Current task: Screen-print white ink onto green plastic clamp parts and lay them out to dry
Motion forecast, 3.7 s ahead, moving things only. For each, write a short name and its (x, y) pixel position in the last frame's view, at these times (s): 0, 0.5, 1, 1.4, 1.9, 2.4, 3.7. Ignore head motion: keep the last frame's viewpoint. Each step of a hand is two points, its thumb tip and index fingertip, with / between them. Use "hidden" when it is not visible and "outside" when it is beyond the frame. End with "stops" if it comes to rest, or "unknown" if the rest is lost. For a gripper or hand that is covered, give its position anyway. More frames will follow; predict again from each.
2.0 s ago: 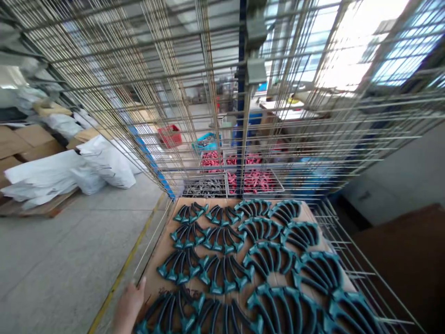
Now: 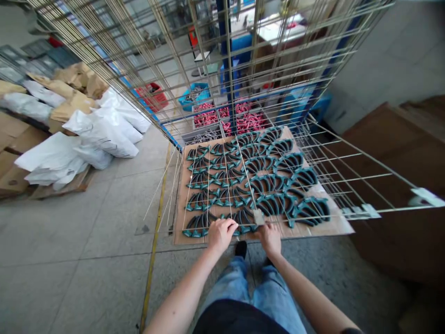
hinged wire rack shelf: (248, 176) (247, 176) (247, 176) (247, 178) (238, 178) (220, 174) (212, 169)
handful of green clamp parts: (250, 223) (250, 222) (267, 232) (296, 260) (236, 244) (182, 269) (183, 212)
left hand: (236, 224)/(236, 227) (235, 224)/(236, 226) (235, 226)/(236, 229) (237, 232)/(240, 234) (187, 240)/(187, 240) (138, 231)/(148, 230) (124, 222)/(135, 223)
right hand: (261, 232)/(261, 224) (250, 222)/(249, 218) (265, 234)/(266, 232) (293, 266)/(296, 267) (236, 252)/(236, 249) (182, 279)/(182, 273) (179, 220)/(179, 222)

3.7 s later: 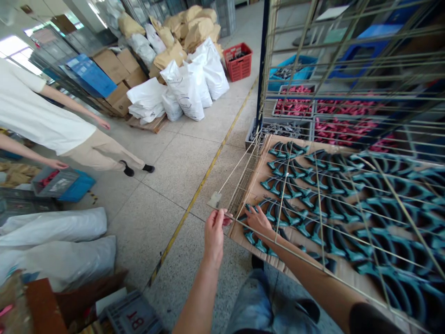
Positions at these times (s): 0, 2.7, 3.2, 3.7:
hinged wire rack shelf: (358, 199) outside stops

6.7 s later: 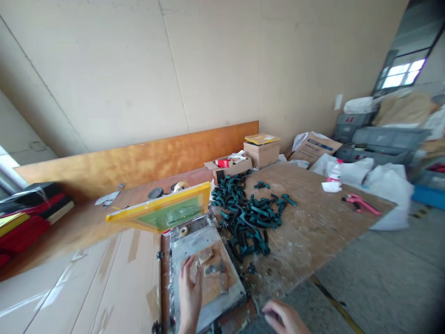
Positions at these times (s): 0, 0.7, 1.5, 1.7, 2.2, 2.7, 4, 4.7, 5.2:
pile of green clamp parts: (243, 213) (247, 204) (235, 194) (235, 195) (238, 195) (251, 191) (249, 204) (247, 208) (242, 207)
green clamp part: hidden hidden hidden hidden hidden hidden (230, 178) (230, 178) (220, 183)
left hand: (195, 268)/(192, 261) (225, 193)/(220, 191) (228, 180)/(220, 184) (230, 182)/(222, 187) (236, 186)/(227, 189) (242, 193)/(236, 193) (231, 193)/(225, 192) (234, 198)/(229, 197) (218, 200)/(212, 202)

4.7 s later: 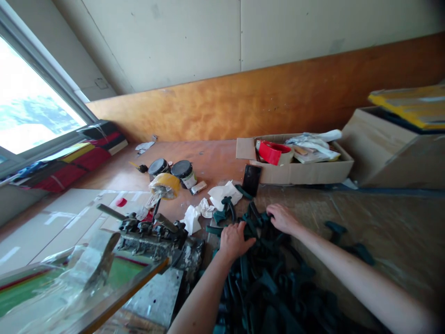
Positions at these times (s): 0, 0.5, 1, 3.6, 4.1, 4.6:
pile of green clamp parts: (268, 283) (259, 271) (259, 271) hidden outside outside
green clamp part: (244, 194) (242, 190) (242, 205) hidden hidden hidden
pair of green clamp parts: (348, 243) (348, 243) (348, 243) (341, 243) outside hidden
left hand: (254, 237)/(246, 225) (227, 216)/(218, 212) (227, 221)/(222, 219) unknown
right hand: (275, 216)/(268, 215) (246, 200)/(245, 196) (249, 209)/(248, 206) (332, 230)/(329, 225) (360, 297)/(351, 289) (356, 325)/(348, 305)

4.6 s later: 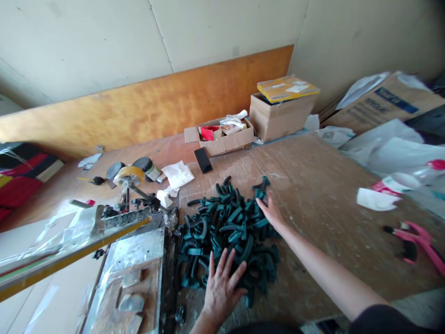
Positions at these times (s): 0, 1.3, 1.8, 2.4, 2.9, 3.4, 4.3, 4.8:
pile of green clamp parts: (226, 241) (229, 239) (231, 241) (195, 258) stops
yellow-edged screen printing frame: (66, 249) (66, 249) (66, 249) (66, 249) (66, 249) (66, 249) (71, 315) (90, 317)
squeegee: (85, 223) (85, 223) (85, 223) (85, 223) (85, 223) (85, 223) (85, 223) (88, 282)
left hand: (243, 290)/(246, 265) (220, 280)/(203, 263) (222, 292)/(200, 274) outside/(104, 333) outside/(129, 322) outside/(125, 321) outside outside/(70, 320)

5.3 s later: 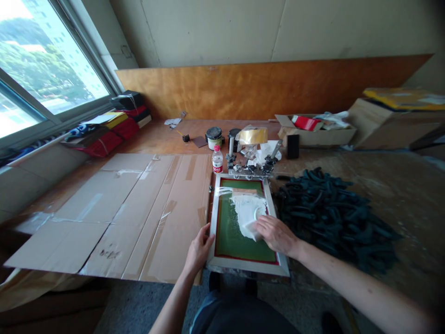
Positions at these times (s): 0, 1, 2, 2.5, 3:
green clamp part: hidden (260, 220) (218, 232) (198, 237) hidden
green clamp part: hidden hidden (300, 211) (256, 223) hidden
yellow-edged screen printing frame: (245, 223) (269, 185) (269, 156) (269, 156) (264, 221)
squeegee: (254, 227) (257, 163) stops
left hand: (212, 234)/(209, 225) (197, 177)/(211, 178) unknown

